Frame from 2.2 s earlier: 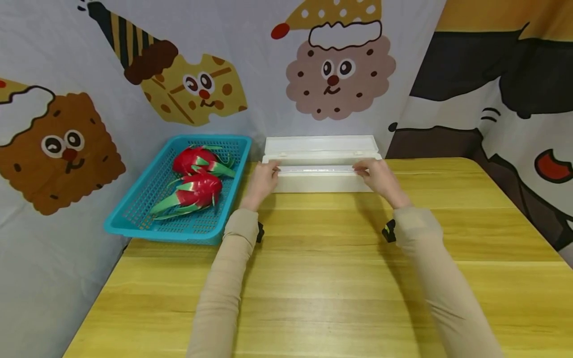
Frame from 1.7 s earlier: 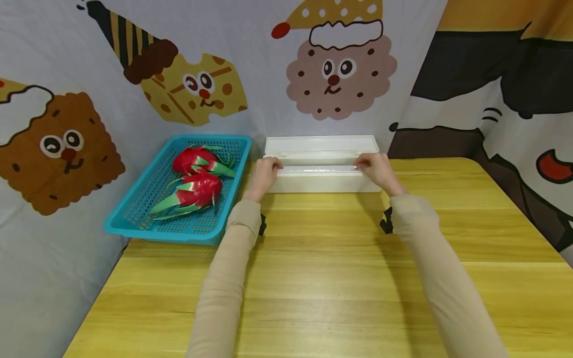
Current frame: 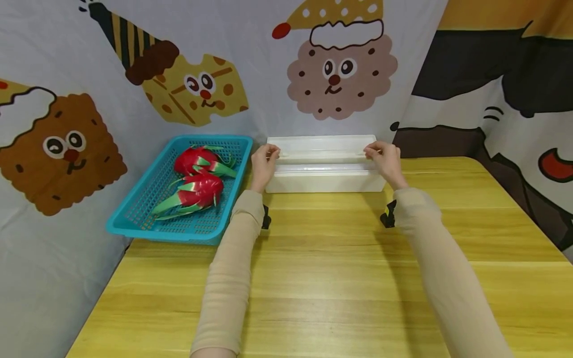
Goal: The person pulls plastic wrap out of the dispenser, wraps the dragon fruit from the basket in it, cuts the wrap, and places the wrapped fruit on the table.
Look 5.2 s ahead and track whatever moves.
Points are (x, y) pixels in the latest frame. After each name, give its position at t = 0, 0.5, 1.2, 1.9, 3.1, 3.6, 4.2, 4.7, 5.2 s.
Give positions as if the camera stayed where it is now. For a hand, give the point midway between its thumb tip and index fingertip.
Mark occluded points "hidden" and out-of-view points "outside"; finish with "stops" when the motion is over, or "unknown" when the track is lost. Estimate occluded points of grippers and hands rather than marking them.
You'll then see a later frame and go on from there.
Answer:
clear plastic wrap sheet: (322, 161) (322, 158) (322, 154) (323, 150) (324, 143) (325, 139) (325, 135) (325, 131) (326, 127)
left hand: (280, 150) (279, 144) (277, 136) (275, 127) (272, 111) (271, 103) (269, 95) (267, 87) (267, 77)
right hand: (368, 148) (370, 141) (372, 132) (377, 124) (382, 107) (386, 100) (388, 90) (392, 81) (396, 71)

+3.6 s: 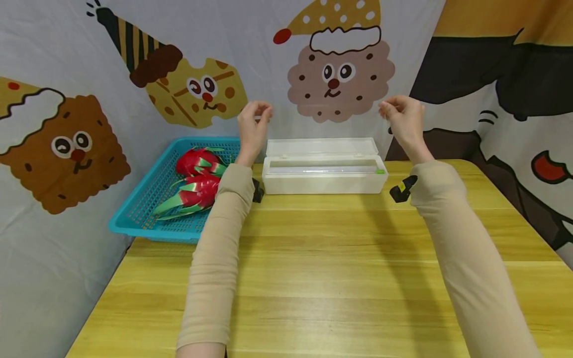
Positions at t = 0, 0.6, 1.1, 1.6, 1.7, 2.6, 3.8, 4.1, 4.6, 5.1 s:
clear plastic wrap sheet: (324, 140) (325, 137) (325, 133) (326, 129) (326, 128) (325, 121) (327, 111) (328, 108) (329, 107) (332, 132)
left hand: (272, 106) (270, 98) (268, 89) (268, 80) (268, 79) (263, 63) (258, 40) (256, 35) (253, 35) (245, 81)
right hand: (383, 103) (386, 94) (389, 85) (393, 75) (393, 73) (401, 55) (411, 27) (414, 20) (422, 18) (441, 76)

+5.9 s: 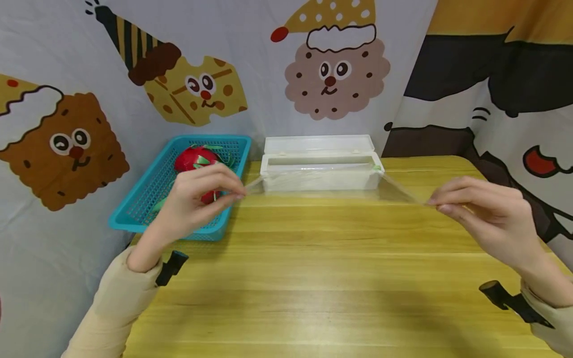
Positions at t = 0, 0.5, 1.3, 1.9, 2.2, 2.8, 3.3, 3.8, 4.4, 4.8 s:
clear plastic wrap sheet: (329, 186) (324, 212) (327, 231) (325, 238) stops
left hand: (244, 197) (244, 246) (263, 285) (267, 300) (268, 306) (270, 310) (271, 310) (274, 287) (267, 281) (247, 199)
right hand: (439, 208) (419, 261) (406, 293) (394, 304) (389, 310) (384, 307) (383, 311) (383, 280) stops

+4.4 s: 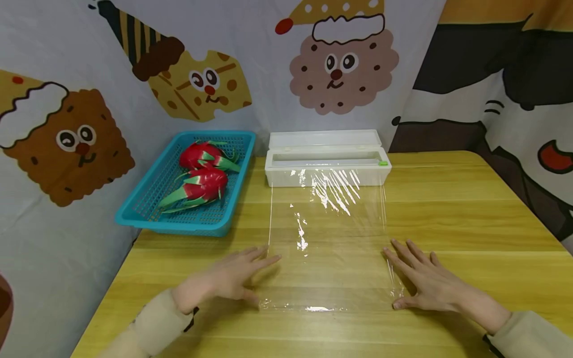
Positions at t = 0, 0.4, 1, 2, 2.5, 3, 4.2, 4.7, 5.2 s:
red dragon fruit with long green leaves: (201, 186) (201, 186) (201, 186) (207, 183) (206, 175) (212, 167) (291, 188) (333, 219) (339, 231)
left hand: (272, 278) (251, 196) (216, 175) (213, 180) (214, 174) (220, 165) (302, 189) (340, 221) (351, 232)

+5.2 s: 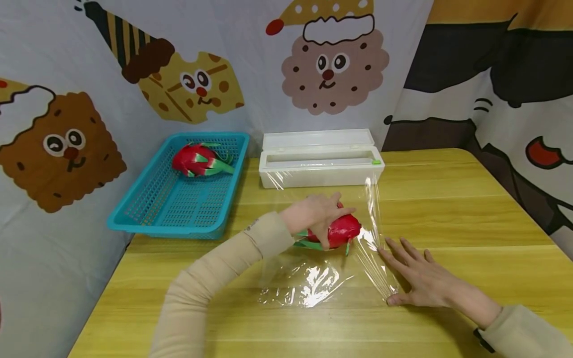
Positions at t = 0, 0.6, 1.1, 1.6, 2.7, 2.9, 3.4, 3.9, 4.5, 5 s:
clear plastic wrap sheet: (323, 240) (323, 240) (323, 240) (325, 239) (323, 220) (324, 217) (323, 216) (322, 214) (320, 203) (323, 196)
red dragon fruit with long green leaves: (333, 231) (331, 231) (328, 231) (328, 231) (328, 231) (328, 231) (328, 231) (327, 229) (322, 212) (327, 201)
left hand: (344, 231) (341, 237) (292, 287) (274, 299) (281, 239) (283, 228) (293, 229) (297, 230) (294, 210) (308, 190)
right hand: (383, 275) (378, 295) (384, 299) (390, 302) (380, 243) (373, 235) (363, 227) (350, 237) (343, 209) (345, 192)

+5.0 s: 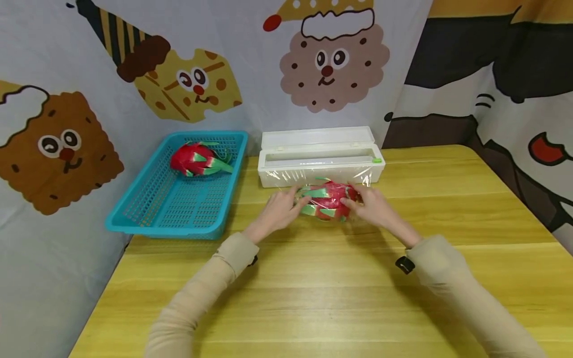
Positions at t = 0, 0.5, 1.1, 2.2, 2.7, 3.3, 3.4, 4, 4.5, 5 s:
red dragon fruit with long green leaves: (327, 201) (326, 197) (326, 192) (321, 185) stops
left hand: (307, 190) (312, 193) (319, 192) (330, 169) (378, 158) (382, 166) (382, 166) (380, 164) (370, 163) (344, 157)
right hand: (345, 191) (346, 184) (339, 182) (376, 158) (377, 159) (381, 160) (381, 160) (378, 160) stops

